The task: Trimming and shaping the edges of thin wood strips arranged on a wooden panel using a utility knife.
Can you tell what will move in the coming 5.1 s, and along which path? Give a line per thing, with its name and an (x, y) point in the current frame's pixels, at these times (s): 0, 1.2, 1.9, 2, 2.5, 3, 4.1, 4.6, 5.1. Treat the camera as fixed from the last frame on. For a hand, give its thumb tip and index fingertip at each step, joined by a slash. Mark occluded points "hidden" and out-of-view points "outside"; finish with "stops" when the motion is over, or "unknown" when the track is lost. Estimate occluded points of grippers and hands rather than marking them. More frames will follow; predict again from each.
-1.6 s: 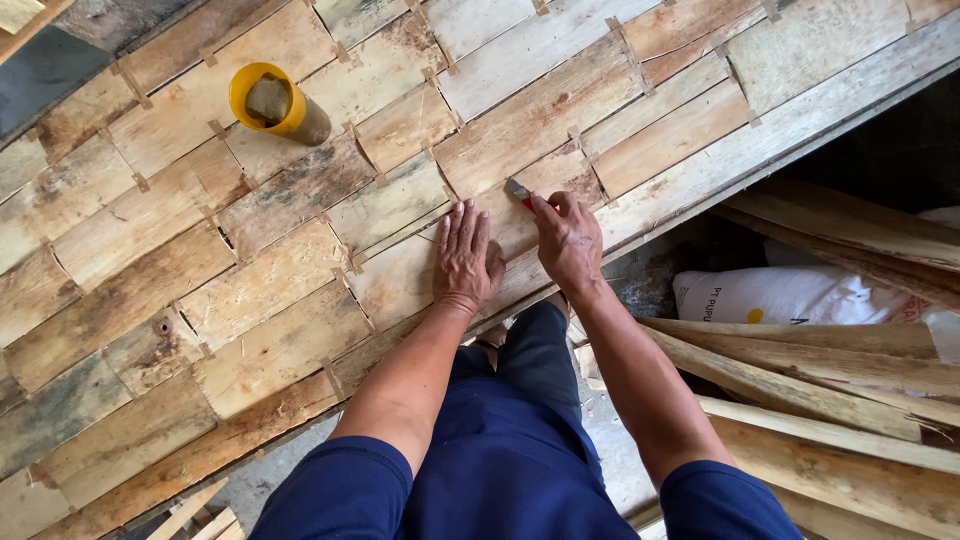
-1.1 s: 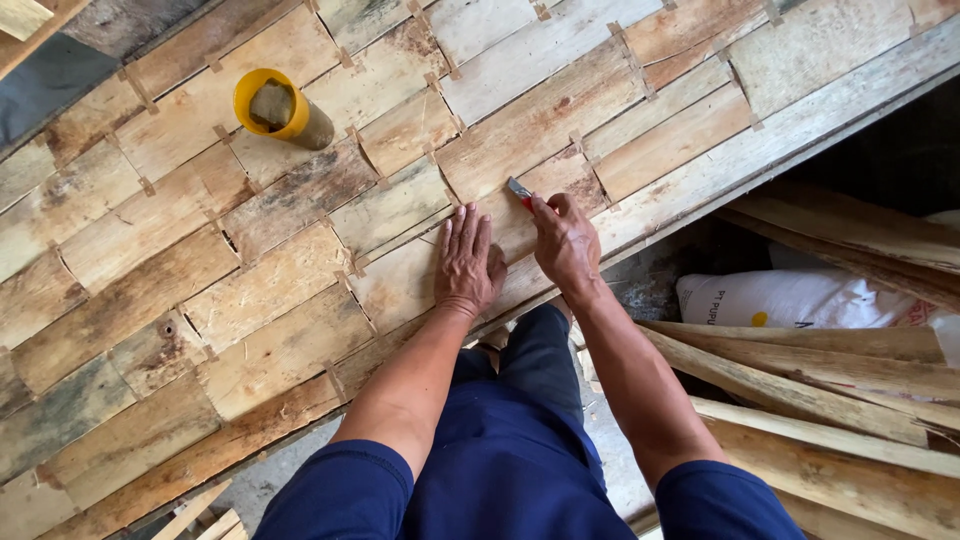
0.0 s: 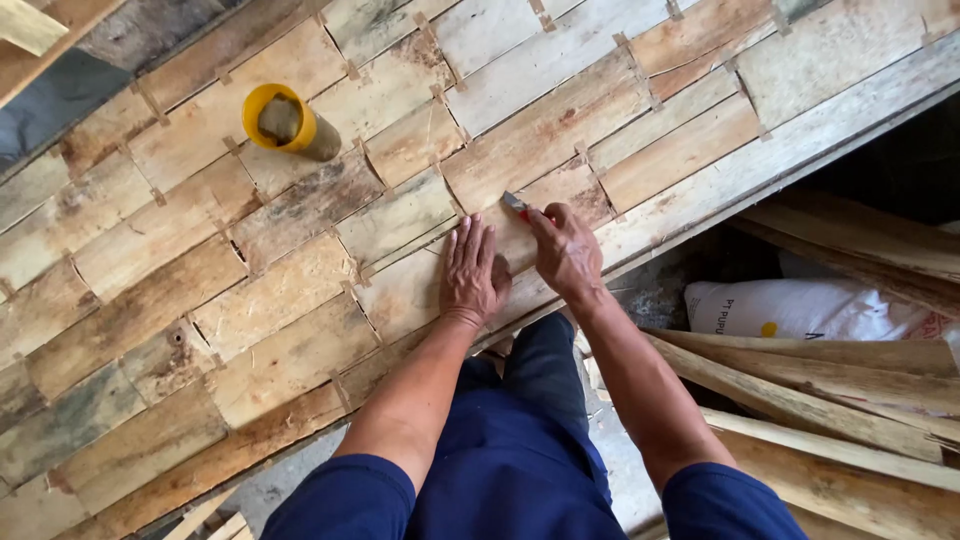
red utility knife: (522, 210) (536, 207) (545, 205) (528, 215) (566, 202) (555, 162) (671, 316) (642, 375) (641, 382)
left hand: (502, 271)/(488, 224) (504, 273)/(487, 225) (505, 270)/(489, 223) (505, 277)/(489, 226) (504, 276)/(489, 228) (500, 275)/(485, 228) (506, 264)/(487, 221) (546, 237)/(534, 190) (540, 242)/(529, 196)
right hand: (550, 222)/(532, 203) (552, 223)/(538, 206) (559, 227)/(544, 212) (552, 221)/(534, 204) (574, 214)/(565, 199) (546, 176)/(563, 168) (648, 315)/(654, 313) (629, 382)/(640, 376) (628, 393)/(636, 385)

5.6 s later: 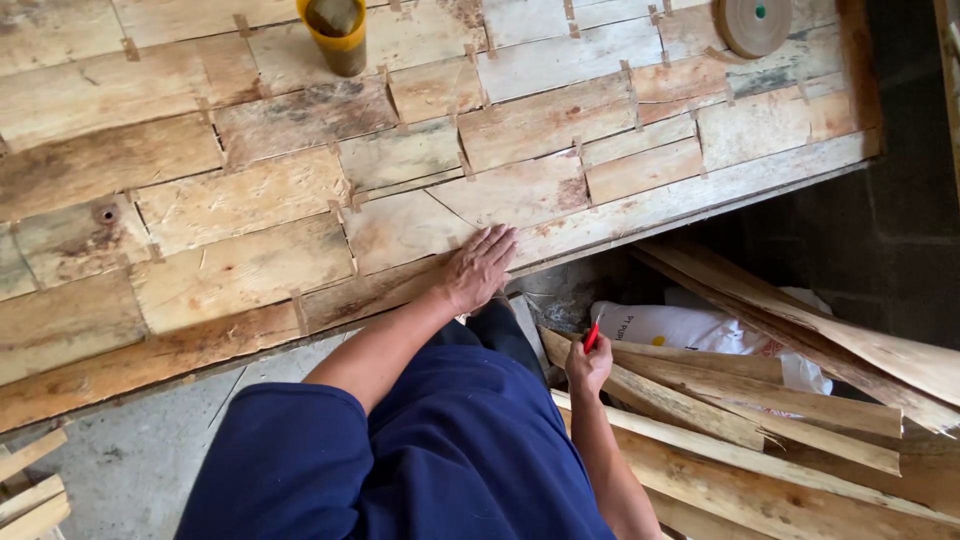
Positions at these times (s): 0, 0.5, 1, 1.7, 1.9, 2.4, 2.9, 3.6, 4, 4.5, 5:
red utility knife: (591, 337) (559, 248) (578, 231) (596, 256) (600, 260) (613, 244) (622, 239) (619, 241) (612, 243) (609, 241) (596, 246)
left hand: (509, 278)/(516, 241) (502, 280)/(510, 253) (494, 285)/(491, 252) (527, 269)/(531, 237) (560, 262)/(567, 237) (547, 265)/(565, 241) (525, 268)/(542, 251) (524, 269)/(541, 252) stops
right hand: (581, 341)/(590, 336) (556, 253)/(565, 239) (564, 239)/(571, 224) (587, 262)/(601, 248) (592, 266)/(605, 253) (607, 248)/(620, 240) (616, 249)/(629, 237) (612, 252)/(626, 238) (602, 255)/(613, 243) (607, 250)/(614, 240) (593, 257)/(599, 246)

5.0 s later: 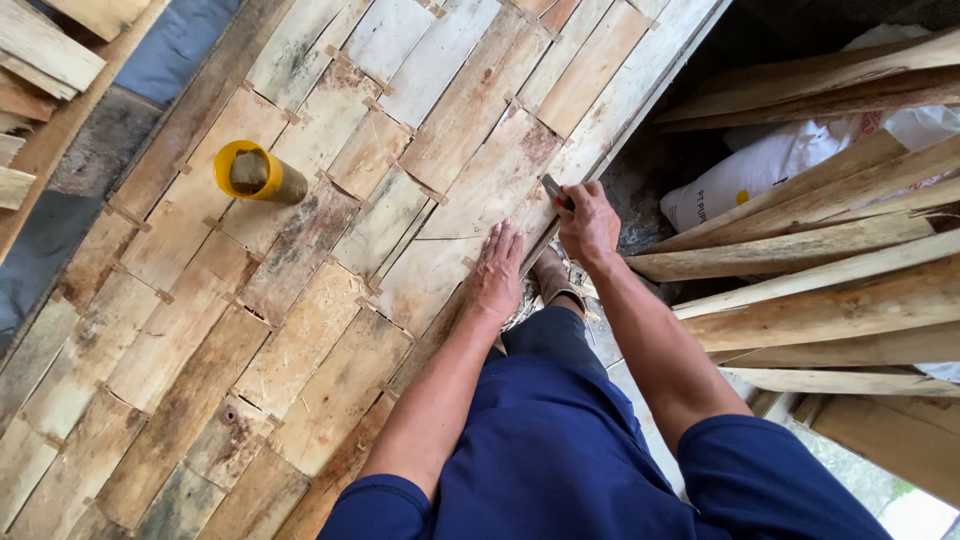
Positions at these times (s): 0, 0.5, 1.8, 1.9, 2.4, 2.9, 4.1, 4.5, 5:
red utility knife: (558, 195) (558, 192) (547, 215) (550, 211) (534, 241) (574, 217) (535, 273) (533, 257) (531, 249)
left hand: (511, 269)/(518, 229) (521, 278)/(520, 230) (509, 271)/(512, 245) (510, 273)/(514, 245) (508, 275)/(511, 254) (511, 275)/(512, 269) (524, 215)/(518, 209) stops
right hand: (562, 206)/(562, 192) (559, 208)/(559, 194) (548, 228)/(549, 217) (556, 224)/(552, 211) (539, 245)/(539, 239) (571, 232)/(582, 215) (534, 286)/(535, 266) (535, 267)/(534, 252) (534, 262)/(532, 251)

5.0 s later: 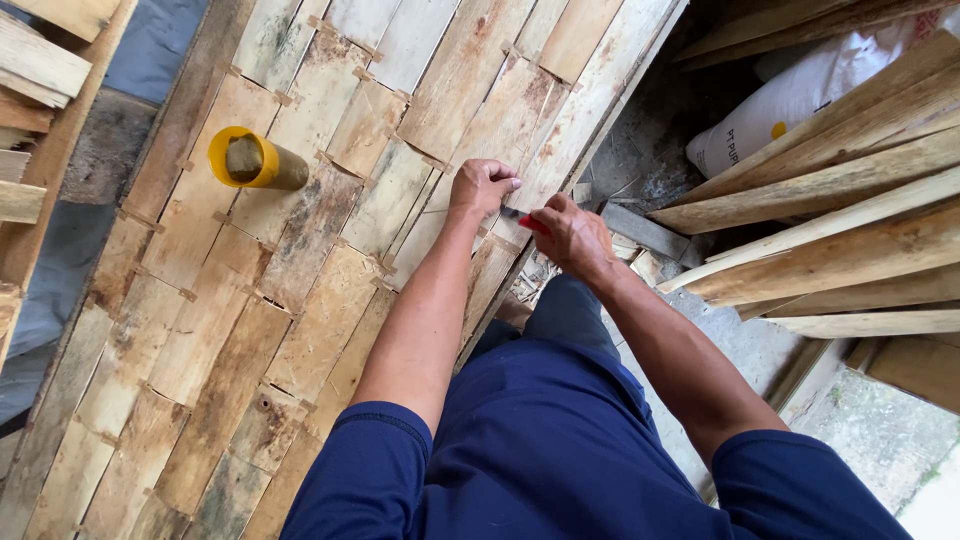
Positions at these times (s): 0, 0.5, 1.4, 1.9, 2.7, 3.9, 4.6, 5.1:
red utility knife: (530, 222) (597, 186) (658, 156) (582, 121) (582, 107) (576, 127) (569, 141) (565, 132)
left hand: (519, 184)/(514, 179) (543, 193)/(543, 190) (541, 210)/(528, 155) (529, 205)/(525, 176) (526, 212)/(525, 178) (526, 219)/(526, 176) (526, 227)/(525, 181) (529, 234)/(520, 185)
right hand: (533, 235)/(530, 224) (563, 193)/(575, 184) (638, 159)/(652, 166) (575, 131)/(589, 109) (584, 121)/(589, 105) (571, 132)/(582, 118) (565, 144)/(574, 132) (564, 145)/(573, 136)

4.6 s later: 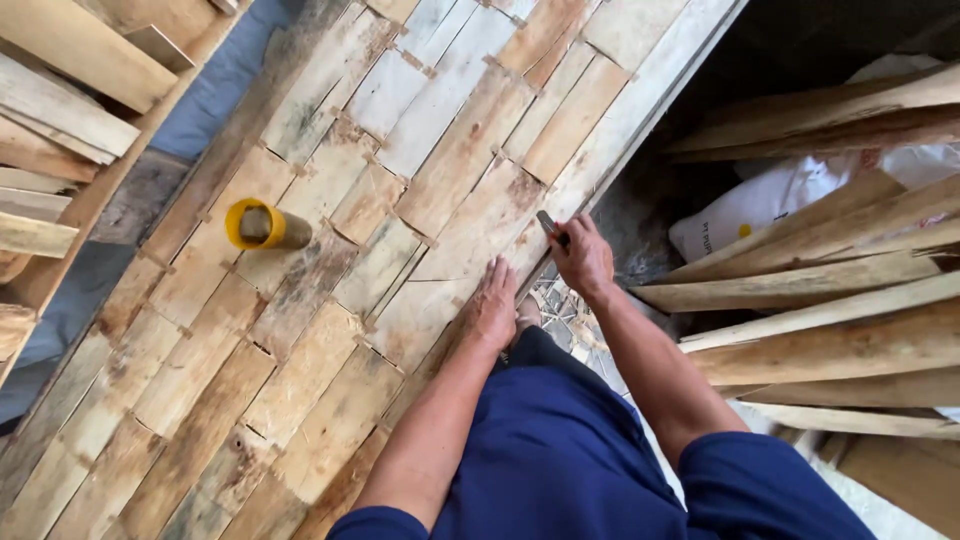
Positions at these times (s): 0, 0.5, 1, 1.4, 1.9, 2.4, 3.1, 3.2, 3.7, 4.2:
red utility knife: (554, 229) (551, 221) (547, 231) (553, 220) (550, 221) (551, 218) (540, 242) (546, 231) (536, 244) (537, 238)
right hand: (550, 232)/(558, 222) (549, 233)/(558, 226) (541, 243)/(550, 234) (548, 232)/(557, 224) (548, 229)/(557, 221) (548, 235)/(556, 224) (537, 255)/(546, 246) (541, 244)/(551, 235) (540, 249)/(546, 245) (534, 255)/(542, 246)

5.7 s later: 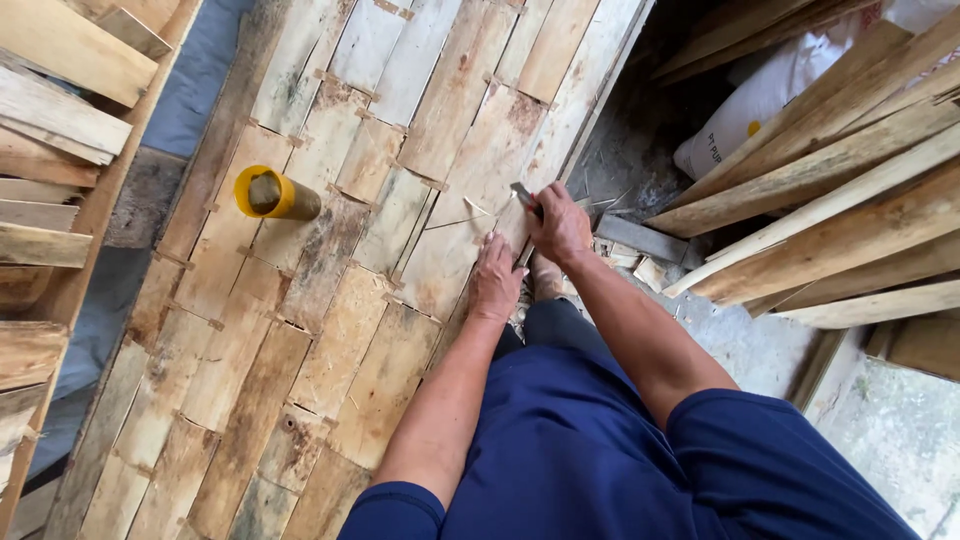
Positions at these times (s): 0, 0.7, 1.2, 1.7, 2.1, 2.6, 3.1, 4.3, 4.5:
red utility knife: (530, 202) (543, 200) (589, 262) (623, 290) (639, 223) (578, 144) (581, 119) (571, 152) (572, 156)
left hand: (524, 271)/(507, 241) (523, 270)/(507, 242) (532, 256)/(515, 242) (537, 250)/(515, 195) (544, 252)/(519, 196) (550, 256)/(520, 205) (548, 265)/(523, 210) (550, 271)/(525, 210) (547, 273)/(523, 212)
right hand: (530, 212)/(536, 205) (528, 209)/(552, 193) (589, 234)/(586, 247) (606, 284)/(625, 274) (623, 231)/(645, 217) (575, 162)/(586, 141) (586, 135)/(592, 117) (569, 162)/(579, 153) (569, 167)/(578, 158)

